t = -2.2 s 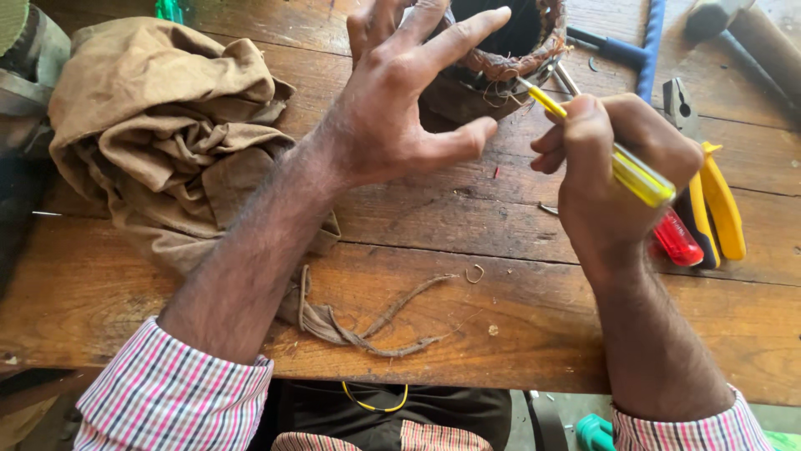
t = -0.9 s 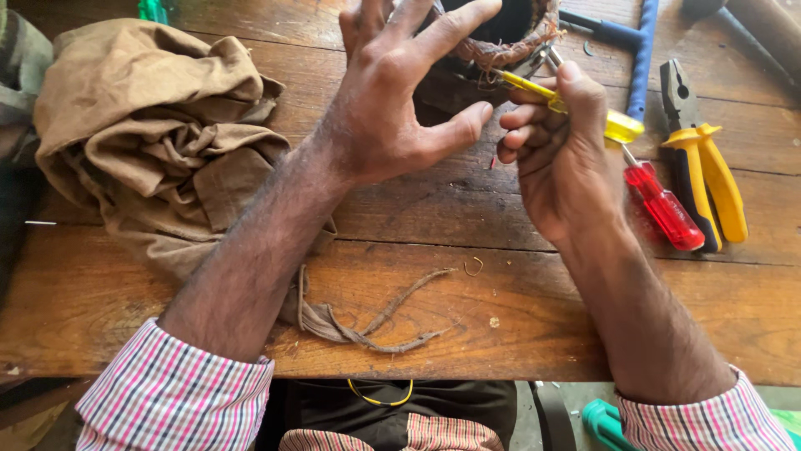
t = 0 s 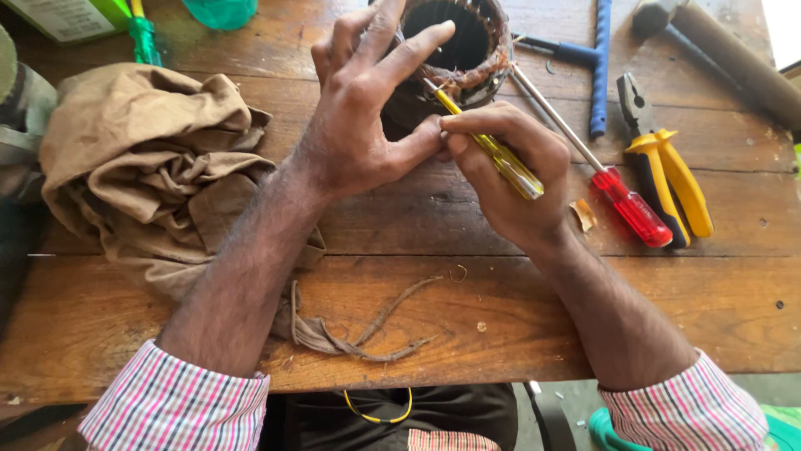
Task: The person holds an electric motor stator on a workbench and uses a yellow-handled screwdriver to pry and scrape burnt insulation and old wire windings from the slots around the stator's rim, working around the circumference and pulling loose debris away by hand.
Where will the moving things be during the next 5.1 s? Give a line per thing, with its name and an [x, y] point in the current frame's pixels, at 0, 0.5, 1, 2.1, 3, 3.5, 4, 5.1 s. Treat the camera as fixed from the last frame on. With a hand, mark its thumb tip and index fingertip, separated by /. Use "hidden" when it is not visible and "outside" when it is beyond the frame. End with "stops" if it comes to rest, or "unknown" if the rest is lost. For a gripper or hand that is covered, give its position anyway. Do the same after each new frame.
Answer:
yellow-handled screwdriver: [491, 147] [606, 13] [554, 132] [507, 136] [507, 132] [536, 132] [531, 111] [520, 130]
left hand: [444, 128]/[444, 32] [454, 102]/[447, 70] [437, 71]/[435, 57] [436, 70]/[433, 72] [429, 71]/[436, 58] stops
right hand: [460, 136]/[453, 120] [619, 30]/[609, 4] [538, 100]/[540, 79] [471, 128]/[493, 117] [472, 122]/[485, 106] [506, 117]/[518, 105] [507, 105]/[506, 98] [504, 95]/[508, 96]

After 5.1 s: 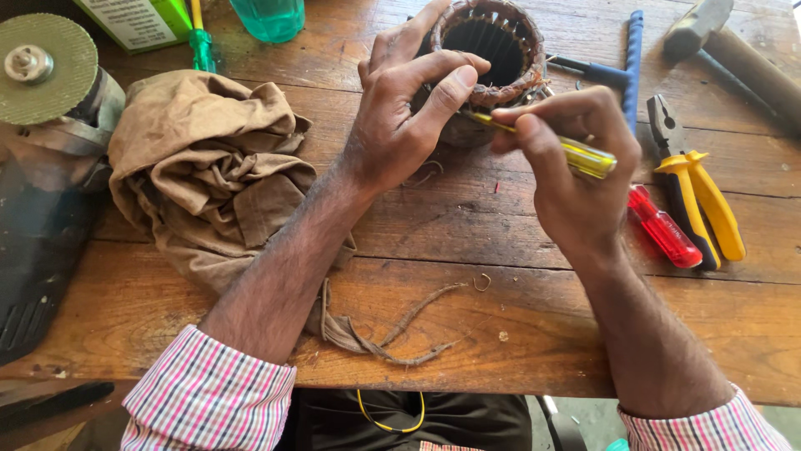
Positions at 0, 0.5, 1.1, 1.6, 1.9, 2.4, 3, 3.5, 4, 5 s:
yellow-handled screwdriver: [554, 145] [573, 137] [558, 159] [557, 152] [561, 151] [473, 290] [641, 106] [651, 158] [583, 192] [602, 129]
electric motor stator: [482, 69] [480, 68] [481, 70] [482, 70] [480, 70] [480, 70] [480, 77] [505, 88] [508, 99] [507, 99]
left hand: [464, 83]/[478, 71] [464, 89]/[476, 70] [466, 88]/[478, 74] [465, 88]/[473, 85] [466, 91]/[469, 85] [463, 80]/[458, 54] [472, 108]/[460, 78] [524, 140]/[497, 101] [521, 153]/[492, 112] [534, 141]/[493, 107]
right hand: [540, 111]/[544, 112] [546, 122]/[549, 126] [541, 126]/[551, 128] [532, 135]/[533, 139] [541, 139]/[543, 141] [454, 304]/[447, 306] [622, 101]/[657, 81] [627, 140]/[700, 120] [565, 170]/[600, 163] [559, 103]/[577, 103]

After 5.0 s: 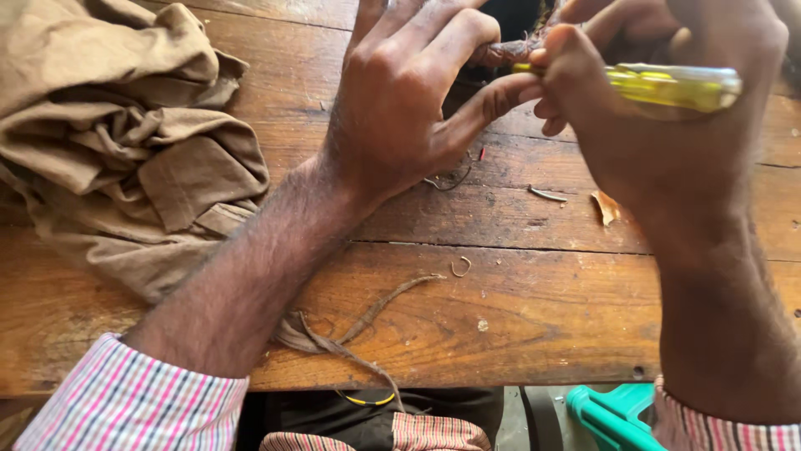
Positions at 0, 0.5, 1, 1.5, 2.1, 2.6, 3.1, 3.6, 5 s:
yellow-handled screwdriver: [619, 80] [570, 165] [580, 159] [613, 88] [613, 114] [600, 138] [589, 132] [593, 130] [594, 52]
electric motor stator: [501, 35] [504, 26] [505, 31] [494, 30] [487, 28] [496, 35] [487, 33] [487, 34] outside
left hand: [531, 94]/[481, 46] [512, 110]/[485, 32] [514, 107]/[488, 30] [529, 81]/[535, 25] [518, 92]/outside [522, 94]/outside [537, 101]/[544, 25] [542, 104]/[547, 24] [539, 56]/[549, 33]
right hand: [568, 43]/[592, 43] [529, 122]/[573, 121] [537, 114]/[576, 131] [539, 39]/[566, 56] [588, 104]/[693, 104] [567, 124]/[659, 145] [553, 123]/[639, 127] [563, 126]/[641, 133] outside

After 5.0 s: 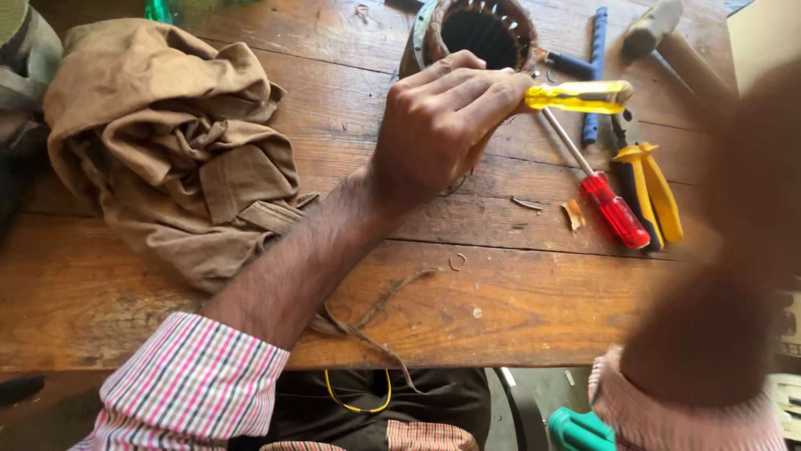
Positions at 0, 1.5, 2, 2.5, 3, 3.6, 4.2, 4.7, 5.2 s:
yellow-handled screwdriver: [557, 96] [575, 138] [577, 127] [576, 101] [586, 126] [530, 152] [533, 158] [502, 173] [516, 188]
electric motor stator: [473, 53] [480, 90] [482, 89] [474, 91] [481, 75] [480, 93] [477, 79] [497, 77] [486, 82]
left hand: [517, 98]/[524, 81] [503, 119]/[488, 68] [494, 120]/[486, 66] [504, 117]/[487, 73] [492, 119]/[482, 61] [453, 127]/[478, 72] [485, 138]/[483, 58] stops
right hand: [575, 57]/[642, 7] [535, 123]/[582, 121] [537, 118]/[590, 112] [551, 100]/[548, 86] [564, 105]/[601, 95] [504, 131]/[528, 140] [569, 105]/[538, 119] [549, 116]/[511, 143] [548, 131]/[515, 157]

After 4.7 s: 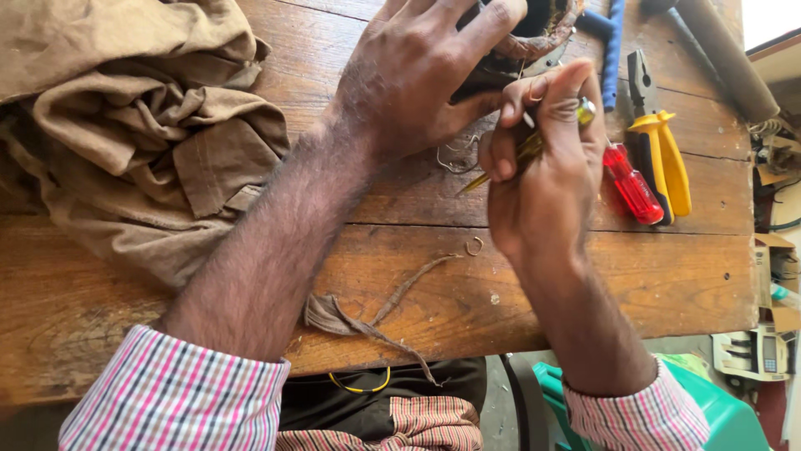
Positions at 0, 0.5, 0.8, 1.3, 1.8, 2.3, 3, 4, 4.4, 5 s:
yellow-handled screwdriver: [526, 145] [542, 162] [573, 114] [593, 172] [637, 133] [682, 93] [589, 135] [597, 87] [588, 47] [601, 131]
electric motor stator: [513, 30] [499, 37] [481, 41] [489, 40] [475, 58] [501, 21] [487, 14] outside outside [502, 0]
left hand: [498, 101]/[509, 9] [497, 102]/[502, 9] [494, 105]/[494, 18] [492, 106]/[481, 29] [497, 103]/[484, 47] [529, 91]/[528, 62] [497, 138]/[483, 138] [500, 126]/[491, 117] [500, 129]/[488, 117] [492, 73]/[466, 80]
right hand: [586, 78]/[537, 110] [584, 96]/[540, 126] [613, 30]/[569, 65] [551, 148]/[540, 151] [440, 354]/[435, 297] [734, 100]/[679, 68] [624, 151]/[578, 115] [601, 44]/[551, 75] outside/[545, 38] [651, 137]/[608, 101]

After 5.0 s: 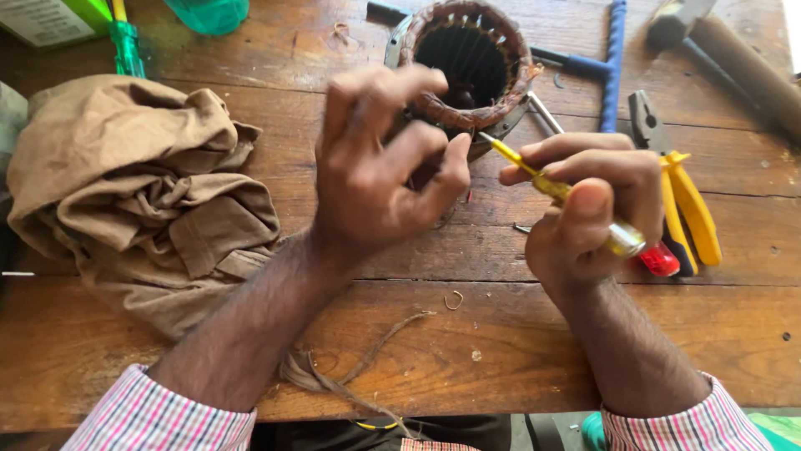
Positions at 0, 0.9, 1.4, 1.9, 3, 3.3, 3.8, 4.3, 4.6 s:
yellow-handled screwdriver: [563, 197] [533, 206] [521, 202] [564, 137] [534, 202] [564, 182] [556, 190] [577, 113] [558, 107]
electric motor stator: [461, 75] [462, 88] [466, 94] [462, 91] [459, 86] [464, 84] [473, 92] [476, 95] [459, 86]
left hand: [460, 140]/[436, 147] [476, 151]/[460, 87] [479, 158]/[456, 97] [489, 149]/[466, 91] [454, 138]/[468, 82] [485, 143]/[473, 86] [481, 144]/[469, 92] [494, 142]/[470, 94] [499, 145]/[472, 94]
right hand: [603, 208]/[577, 162] [537, 215]/[546, 169] [524, 201]/[497, 163] [575, 88]/[515, 140] [508, 174]/[533, 162] [540, 171]/[614, 171] [530, 174]/[583, 187] [564, 107]/[592, 97] [544, 83]/[573, 87]

